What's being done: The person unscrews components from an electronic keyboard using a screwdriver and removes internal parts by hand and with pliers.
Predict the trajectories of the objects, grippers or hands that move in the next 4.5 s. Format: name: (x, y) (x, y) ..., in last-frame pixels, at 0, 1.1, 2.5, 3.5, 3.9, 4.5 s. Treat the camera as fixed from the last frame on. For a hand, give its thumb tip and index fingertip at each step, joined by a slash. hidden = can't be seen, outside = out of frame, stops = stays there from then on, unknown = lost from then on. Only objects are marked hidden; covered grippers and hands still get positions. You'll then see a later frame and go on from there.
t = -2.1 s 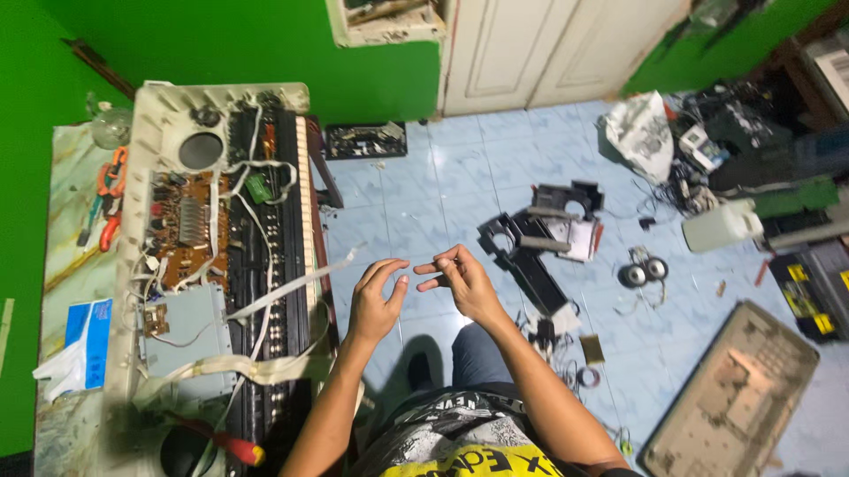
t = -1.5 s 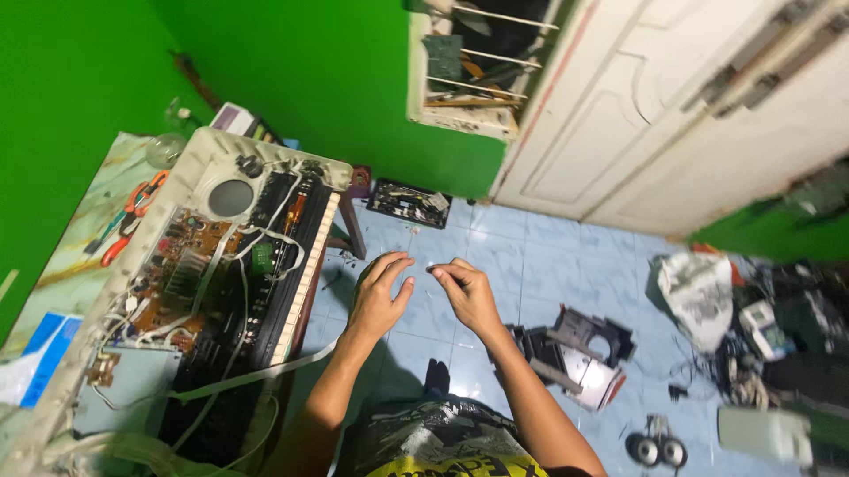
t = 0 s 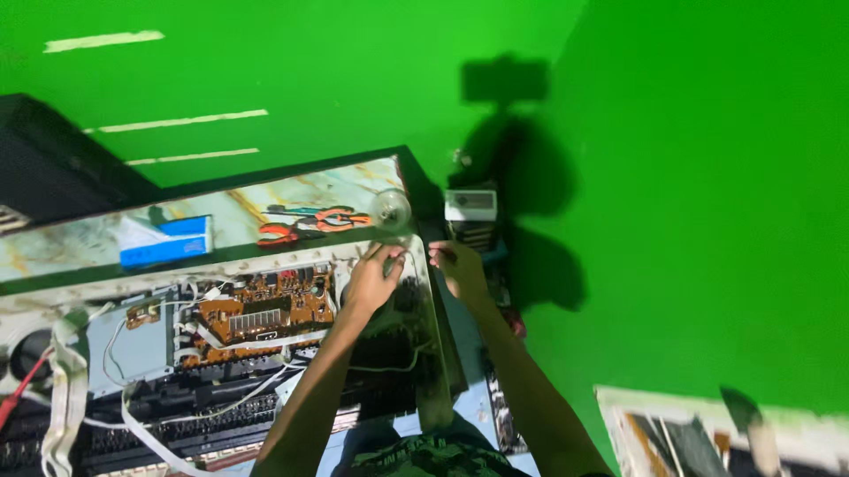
clear glass bowl of screws: (390, 211) (401, 211) (416, 278) (412, 262) (407, 241) (399, 213)
left hand: (400, 260)/(400, 249) (391, 232)/(382, 225) (386, 273)/(405, 259) (379, 259)/(394, 246) (377, 244)/(382, 232) (376, 218)/(374, 209)
right hand: (432, 249)/(427, 240) (411, 217)/(413, 217) (438, 275)/(431, 263) (436, 260)/(430, 248) (429, 238)/(424, 229) (417, 207)/(408, 198)

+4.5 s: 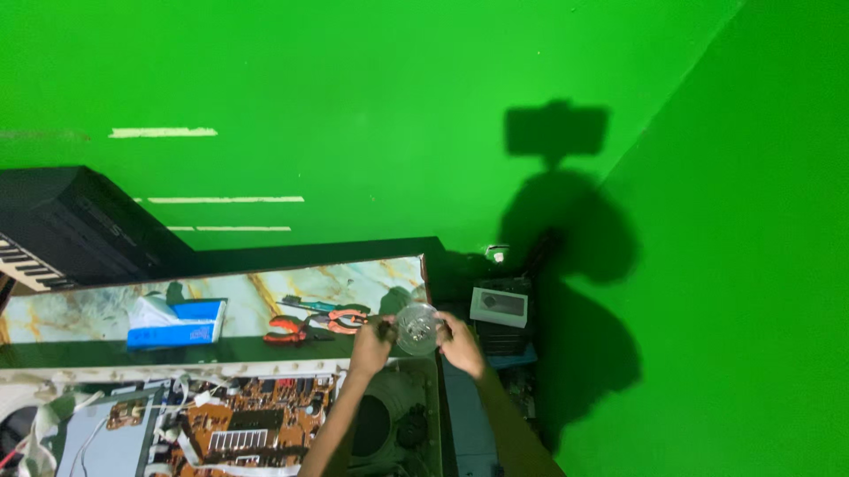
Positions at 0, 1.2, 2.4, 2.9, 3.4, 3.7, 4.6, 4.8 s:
left hand: (392, 329)/(391, 317) (393, 339)/(387, 334) outside outside outside outside outside outside
right hand: (438, 326)/(429, 312) (421, 315)/(433, 300) outside outside outside outside outside outside

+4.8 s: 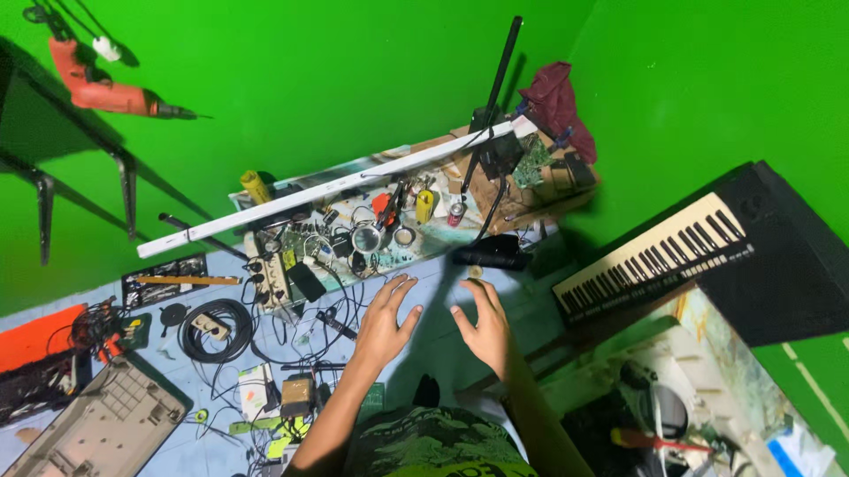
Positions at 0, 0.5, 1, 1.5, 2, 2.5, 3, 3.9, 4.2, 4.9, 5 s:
red screwdriver with yellow cap: (651, 441) (651, 441) (651, 441) (651, 441) (651, 441) (651, 441) (490, 307) (479, 293) stops
left hand: (418, 309)/(413, 280) (418, 218)/(423, 193) (410, 123)/(423, 98) (470, 128)/(490, 117) (526, 185)/(557, 185) (550, 257)/(577, 271) (520, 266)/(520, 277) (495, 258)/(507, 278) (491, 265)/(501, 281) (483, 269)/(485, 263) (480, 267)/(482, 263)
right hand: (455, 309)/(463, 282) (436, 223)/(452, 203) (443, 149)/(473, 137) (481, 137)/(512, 133) (524, 201)/(551, 220) (525, 273)/(538, 298) (482, 285)/(494, 301) (509, 275)/(512, 286) (513, 273)/(515, 284) stops

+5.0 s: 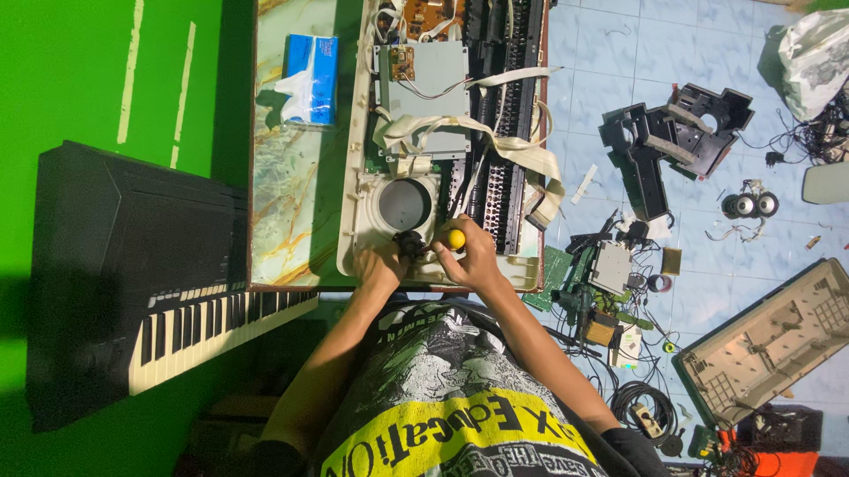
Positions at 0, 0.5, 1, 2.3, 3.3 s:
red screwdriver with yellow cap: (451, 241) (451, 242) (451, 246) (458, 233) (424, 216)
left hand: (403, 255)/(394, 256) (401, 249)/(396, 251) (402, 246)/(398, 248) (393, 229)/(390, 230) (397, 224)/(399, 221)
right hand: (437, 241)/(445, 228) (437, 242)/(444, 228) (439, 246)/(446, 232) (455, 233)/(468, 222) (447, 228)/(457, 218)

